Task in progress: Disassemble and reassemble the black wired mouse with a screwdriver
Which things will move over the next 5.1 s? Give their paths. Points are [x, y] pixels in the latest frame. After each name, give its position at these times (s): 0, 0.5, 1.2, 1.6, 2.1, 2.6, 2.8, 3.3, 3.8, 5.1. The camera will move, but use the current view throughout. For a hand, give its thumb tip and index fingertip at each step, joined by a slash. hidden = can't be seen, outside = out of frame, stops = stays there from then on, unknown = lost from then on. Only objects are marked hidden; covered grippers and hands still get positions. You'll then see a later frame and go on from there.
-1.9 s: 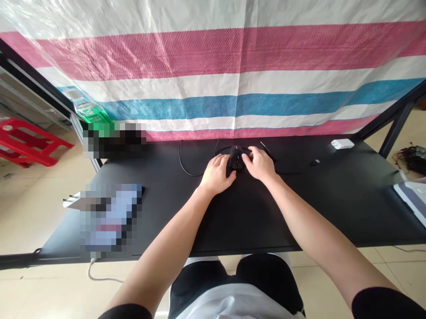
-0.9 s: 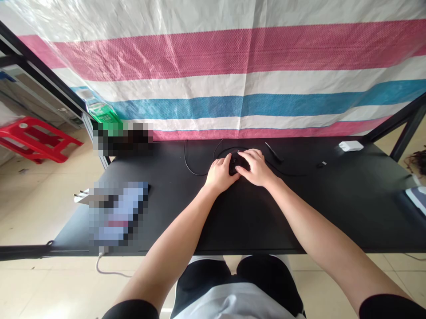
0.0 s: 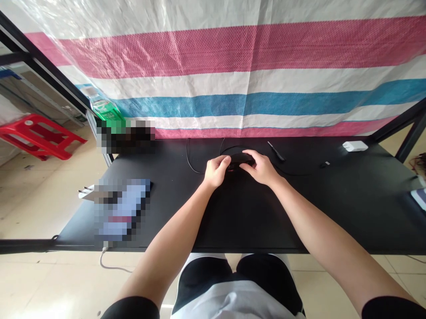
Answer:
black wired mouse: [240, 162] [240, 152] [217, 150] [214, 150] [212, 150] [216, 152] [218, 153] stops
black-handled screwdriver: [276, 152] [276, 152] [274, 149] [273, 147] [246, 159] [247, 161] [247, 160] [251, 156] stops
left hand: [230, 156]/[234, 163] [232, 157]/[228, 167] [224, 150]/[225, 155] [224, 152]/[222, 153] [222, 151]/[220, 152] [227, 155]/[222, 154] [227, 158]/[221, 155] [226, 153]/[220, 152] [226, 153]/[221, 152] [227, 154]/[223, 155]
right hand: [240, 164]/[240, 154] [252, 148]/[248, 155] [269, 148]/[275, 146] [274, 151]/[275, 150] [244, 160]/[243, 160] [245, 161]/[244, 161] [245, 161]/[245, 162] [247, 157]/[250, 156] [245, 160]/[246, 159] [249, 154]/[249, 156]

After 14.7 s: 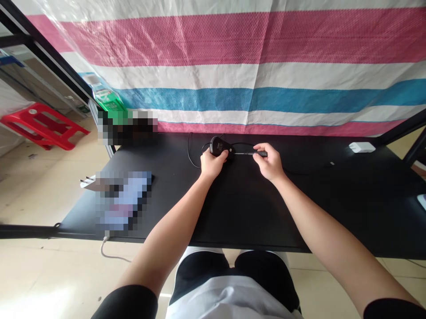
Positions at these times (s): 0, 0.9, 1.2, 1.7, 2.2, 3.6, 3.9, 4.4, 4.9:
black-handled screwdriver: [254, 153] [252, 155] [253, 154] [253, 153] [252, 155] [253, 155] [254, 154] [258, 153] [275, 149]
right hand: [252, 153]/[253, 150] [256, 147]/[253, 152] [252, 152]/[252, 150] [253, 152]/[253, 149] [255, 148]/[251, 155] [255, 148]/[253, 153] [253, 153]/[254, 149] [259, 153]/[257, 147] [273, 152]/[277, 146]

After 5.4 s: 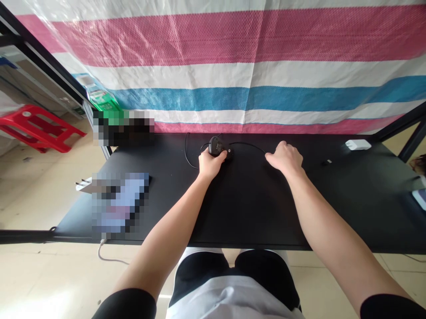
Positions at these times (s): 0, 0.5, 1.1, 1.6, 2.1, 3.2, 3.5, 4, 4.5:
black wired mouse: [219, 147] [223, 149] [228, 154] [229, 154] [225, 150] [237, 159] [242, 155] [238, 165] [239, 165]
left hand: [225, 152]/[221, 152] [229, 154]/[223, 156] [234, 159]/[229, 158] [235, 161]/[231, 156] [230, 156]/[223, 147] [241, 164]/[238, 152] [228, 158]/[225, 161] [232, 176]/[233, 150] [233, 178]/[234, 155]
right hand: [266, 154]/[275, 148] [244, 161]/[241, 160] [243, 161]/[241, 164] [244, 162]/[243, 166] [255, 155]/[254, 159] [242, 156]/[236, 150] [239, 160]/[244, 147] [237, 173]/[235, 156] [239, 171]/[236, 157]

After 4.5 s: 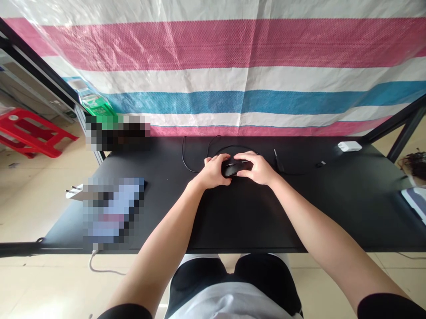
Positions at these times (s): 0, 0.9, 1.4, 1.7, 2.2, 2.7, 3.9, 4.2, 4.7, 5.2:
black wired mouse: [236, 168] [236, 170] [234, 170] [234, 169] [241, 157] [236, 155] [234, 167] [234, 167] [225, 163] [229, 161]
black mouse top shell: hidden [210, 139] [197, 146] [198, 145] [199, 143] [201, 146] stops
left hand: [230, 182]/[231, 158] [202, 146]/[200, 147] [200, 146]/[183, 144] [199, 148]/[183, 146] [204, 148]/[195, 143] [236, 160]/[233, 148] [237, 168]/[238, 170] [234, 169]/[234, 172] [225, 161]/[222, 156] [228, 159]/[222, 154]
right hand: [236, 174]/[232, 160] [255, 145]/[248, 147] [239, 163]/[239, 158] [235, 174]/[234, 161] [237, 165]/[241, 147] [230, 169]/[238, 144] [240, 156]/[239, 157] [240, 158]/[238, 164] [242, 155]/[243, 159] [234, 168]/[235, 154]

